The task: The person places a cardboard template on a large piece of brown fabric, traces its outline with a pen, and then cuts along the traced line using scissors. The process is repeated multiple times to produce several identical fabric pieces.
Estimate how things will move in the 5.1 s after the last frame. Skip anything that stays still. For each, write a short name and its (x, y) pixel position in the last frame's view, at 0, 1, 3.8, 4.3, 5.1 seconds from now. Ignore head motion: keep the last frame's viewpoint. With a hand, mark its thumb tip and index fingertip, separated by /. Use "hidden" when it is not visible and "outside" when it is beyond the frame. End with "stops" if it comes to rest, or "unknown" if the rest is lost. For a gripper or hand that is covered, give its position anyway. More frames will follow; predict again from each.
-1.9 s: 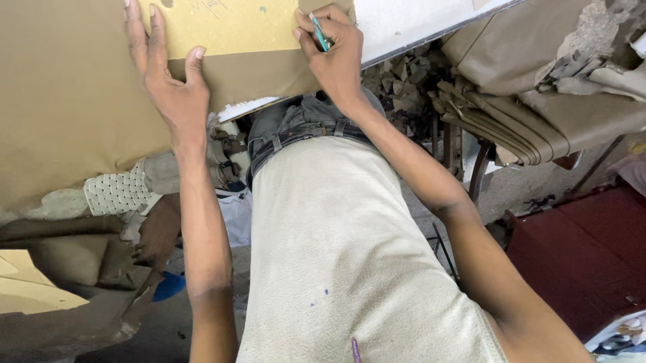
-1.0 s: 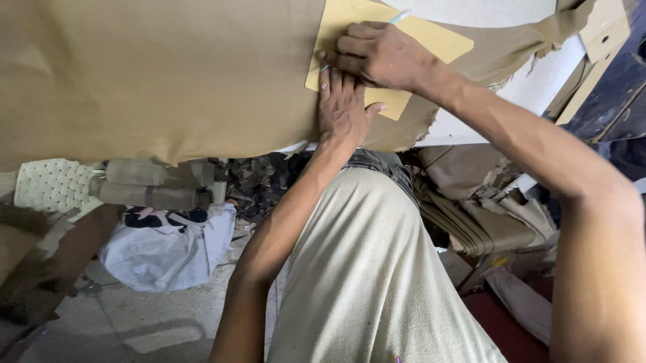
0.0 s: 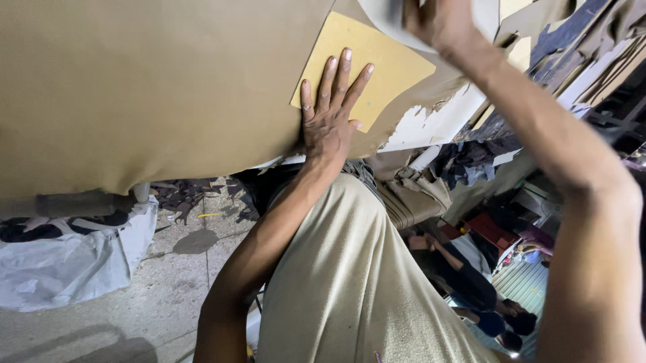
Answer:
teal cutting knife: (370, 51) (422, 77) hidden hidden (348, 131)
wide yellow cardboard template: (363, 71) (363, 71) hidden hidden (395, 131)
left hand: (360, 124)/(370, 66) (343, 130)/(341, 63) unknown

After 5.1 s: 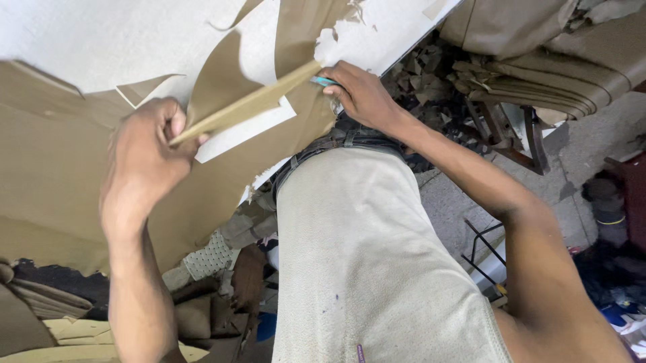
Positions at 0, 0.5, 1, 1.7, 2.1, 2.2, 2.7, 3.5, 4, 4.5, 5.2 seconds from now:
teal cutting knife: (324, 81) (334, 81) (337, 58) (343, 37) (333, 19) (338, 15) (324, 13) outside hidden hidden (349, 65)
large brown leather sheet: (61, 176) (61, 176) (34, 213) (42, 216) (59, 205) (61, 199) (101, 178) (146, 194) (156, 202) stops
left hand: (193, 143)/(166, 137) (52, 58)/(44, 36) (125, 120)/(115, 105) (136, 95)/(143, 87) (158, 64)/(148, 67) (162, 70)/(159, 73) (279, 140)/(246, 110) (339, 97)/(313, 59) (368, 86)/(333, 48) (256, 132)/(231, 107) (260, 138)/(244, 116)
right hand: (327, 89)/(319, 75) (333, 87)/(332, 76) (321, 71)/(338, 71) (325, 26)/(332, 24) (306, 17)/(323, 5) (305, 12)/(327, 8) (314, 7)/outside outside unknown

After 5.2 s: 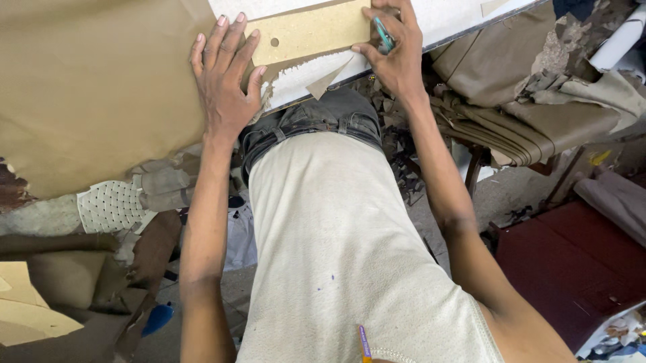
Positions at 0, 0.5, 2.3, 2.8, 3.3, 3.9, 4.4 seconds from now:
teal cutting knife: (383, 33) (396, 36) (319, 109) (334, 84) (349, 59) (393, 42) (358, 28)
right hand: (352, 48)/(363, 9) (364, 38)/(374, 20) (320, 104)/(320, 87) (267, 78)/(267, 77) (350, 71)/(346, 67) (364, 43)/(374, 27) (362, 43)/(359, 18)

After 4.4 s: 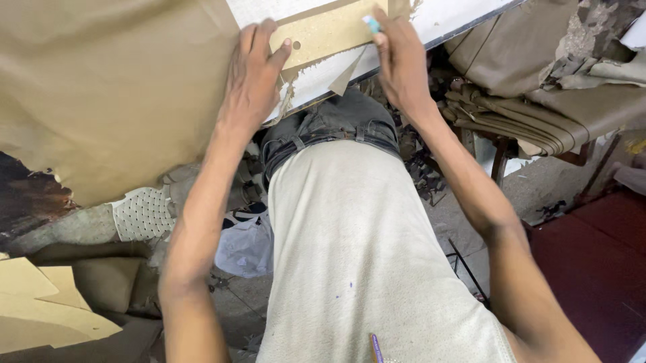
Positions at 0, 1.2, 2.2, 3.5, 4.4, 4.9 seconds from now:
teal cutting knife: (372, 24) (423, 28) outside outside outside outside
narrow cardboard template with hole: (328, 32) (339, 29) outside stops
left hand: (271, 65)/(287, 43) (336, 53)/(330, 14) outside (282, 35)/(285, 47) (402, 14)/outside outside
right hand: (377, 39)/(373, 14) (434, 35)/(427, 25) outside outside outside outside

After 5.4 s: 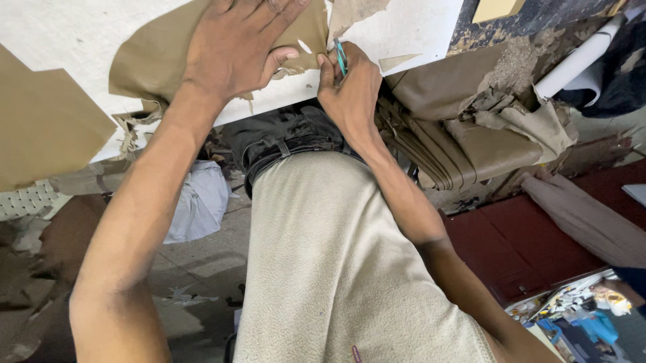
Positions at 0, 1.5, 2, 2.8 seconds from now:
teal cutting knife: (341, 57) outside outside outside
narrow cardboard template with hole: (497, 8) (266, 1) (246, 6) (253, 2)
left hand: (293, 54)/outside (185, 58)/(108, 24) (195, 54)/(179, 21) (281, 86)/(256, 35)
right hand: (322, 54)/(330, 64) outside outside (230, 16)/outside

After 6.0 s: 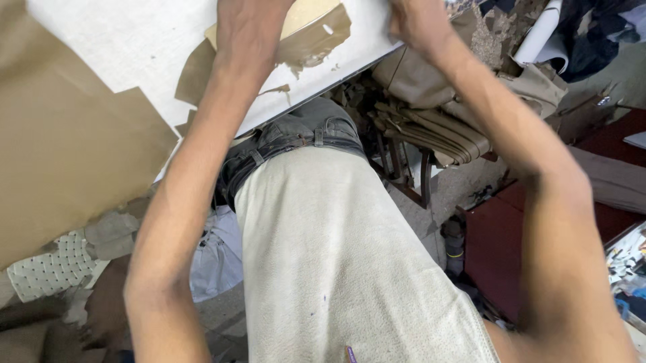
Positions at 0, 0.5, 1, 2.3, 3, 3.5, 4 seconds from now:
teal cutting knife: hidden (407, 97) (430, 83) (350, 57) (220, 78) (272, 75) (248, 20)
large brown leather sheet: (66, 146) (66, 146) (66, 146) (66, 146) (78, 162) (67, 161) (96, 106)
narrow cardboard template with hole: hidden (378, 31) hidden outside stops

